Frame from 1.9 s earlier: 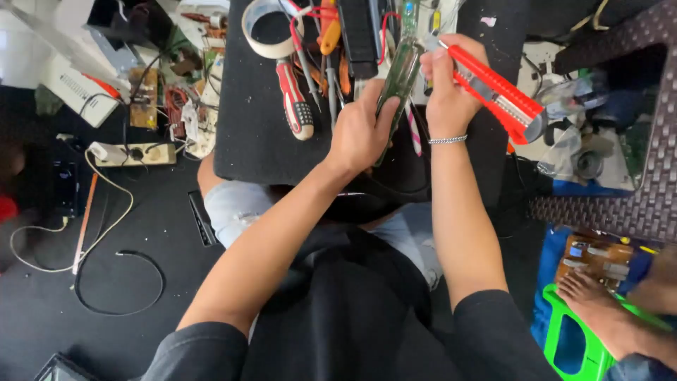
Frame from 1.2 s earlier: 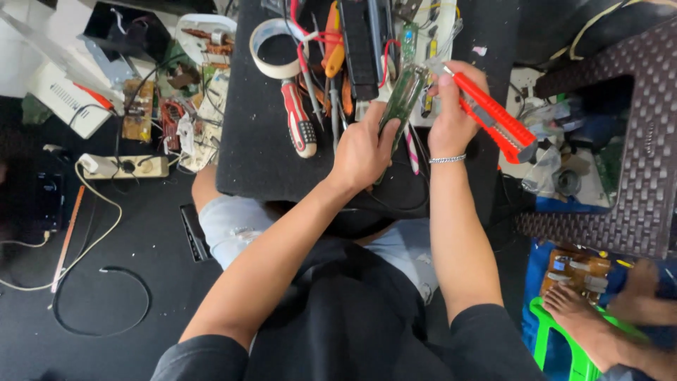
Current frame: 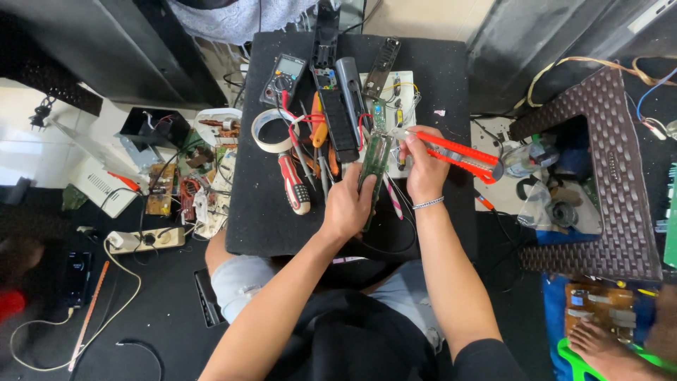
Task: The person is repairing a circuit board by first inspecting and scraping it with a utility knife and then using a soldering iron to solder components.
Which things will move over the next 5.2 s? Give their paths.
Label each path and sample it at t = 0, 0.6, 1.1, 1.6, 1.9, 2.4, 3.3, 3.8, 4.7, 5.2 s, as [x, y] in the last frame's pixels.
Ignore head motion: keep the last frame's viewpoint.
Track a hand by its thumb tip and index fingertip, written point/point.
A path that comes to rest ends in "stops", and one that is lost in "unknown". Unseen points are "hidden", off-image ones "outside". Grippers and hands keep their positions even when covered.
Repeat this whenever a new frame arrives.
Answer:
red utility knife: [455, 152] [454, 145] [455, 140] [456, 137] [455, 135] [456, 135] [456, 135] [454, 141] [449, 144] [457, 150]

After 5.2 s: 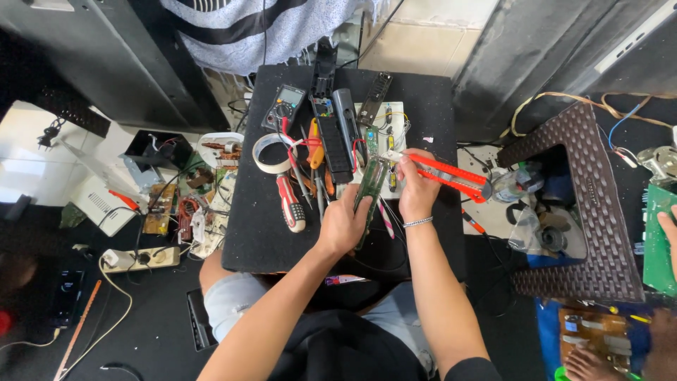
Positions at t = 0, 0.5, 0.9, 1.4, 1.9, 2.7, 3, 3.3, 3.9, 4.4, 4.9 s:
red utility knife: [443, 174] [440, 175] [444, 167] [452, 169] [447, 174] [450, 171] [444, 180] [434, 184] [429, 189] stops
right hand: [400, 157]/[403, 151] [397, 160]/[400, 154] [396, 156]/[398, 151] [410, 156]/[410, 151] [400, 158]/[402, 153] [405, 158]/[405, 154] [398, 163]/[399, 156] [394, 165]/[395, 158] [388, 168]/[389, 162] stops

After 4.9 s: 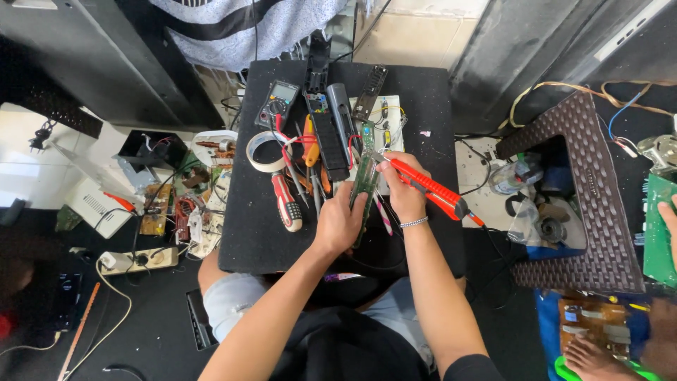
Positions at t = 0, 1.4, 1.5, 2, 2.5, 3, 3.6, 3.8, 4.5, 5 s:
red utility knife: [426, 185] [434, 184] [431, 183] [425, 182] [423, 180] [432, 180] [431, 170] [431, 168] [428, 145] [374, 170]
right hand: [383, 162]/[384, 156] [394, 158]/[395, 152] [389, 160]/[390, 154] [382, 159]/[383, 152] [376, 161]/[376, 154] [389, 157]/[389, 150] [389, 153]/[387, 147] [392, 155]/[390, 148] [406, 188]/[411, 160] [389, 190]/[398, 177]

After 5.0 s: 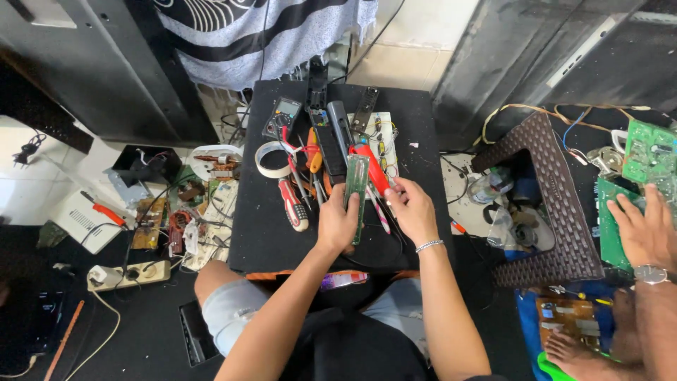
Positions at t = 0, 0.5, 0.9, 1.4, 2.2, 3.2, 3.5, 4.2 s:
long green circuit board: [355, 196] [324, 196] [310, 213] [344, 208] [340, 209] [342, 206] [322, 195] [340, 202]
pink and white toothbrush: [377, 207] [377, 207] [365, 199] [369, 189] [353, 192] [359, 188] [367, 194] [359, 209]
left hand: [352, 194]/[352, 190] [319, 191]/[323, 178] [301, 205]/[312, 190] [337, 198]/[345, 185] [332, 198]/[340, 188] [336, 194]/[345, 184] [314, 186]/[323, 174] [338, 200]/[339, 191]
right hand: [387, 192]/[393, 181] [395, 216]/[394, 212] [370, 212]/[371, 198] [380, 209]/[370, 186] [364, 216]/[355, 198] [366, 211]/[360, 191] [374, 218]/[368, 200] [494, 202]/[483, 196]

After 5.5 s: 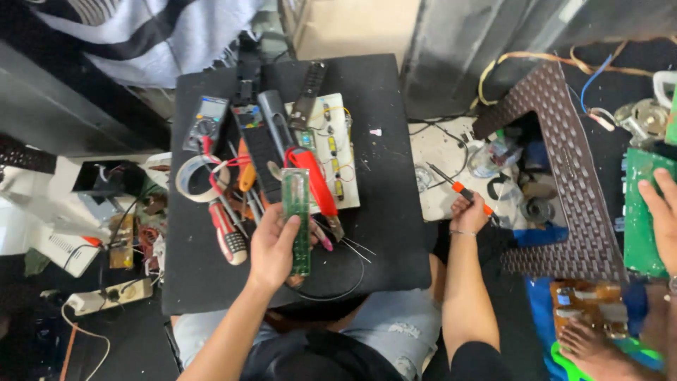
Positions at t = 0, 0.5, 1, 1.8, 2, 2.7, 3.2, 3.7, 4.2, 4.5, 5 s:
long green circuit board: [297, 221] [294, 229] [283, 232] stops
orange-handled soldering iron: [464, 192] [409, 186] [373, 202] [367, 201] stops
left hand: [293, 217]/[297, 206] [290, 229]/[293, 214] [277, 234]/[279, 215] [281, 235]/[283, 217] stops
right hand: [474, 191]/[468, 194] [434, 177]/[425, 173] [395, 189]/[386, 186] [389, 192]/[381, 188] stops

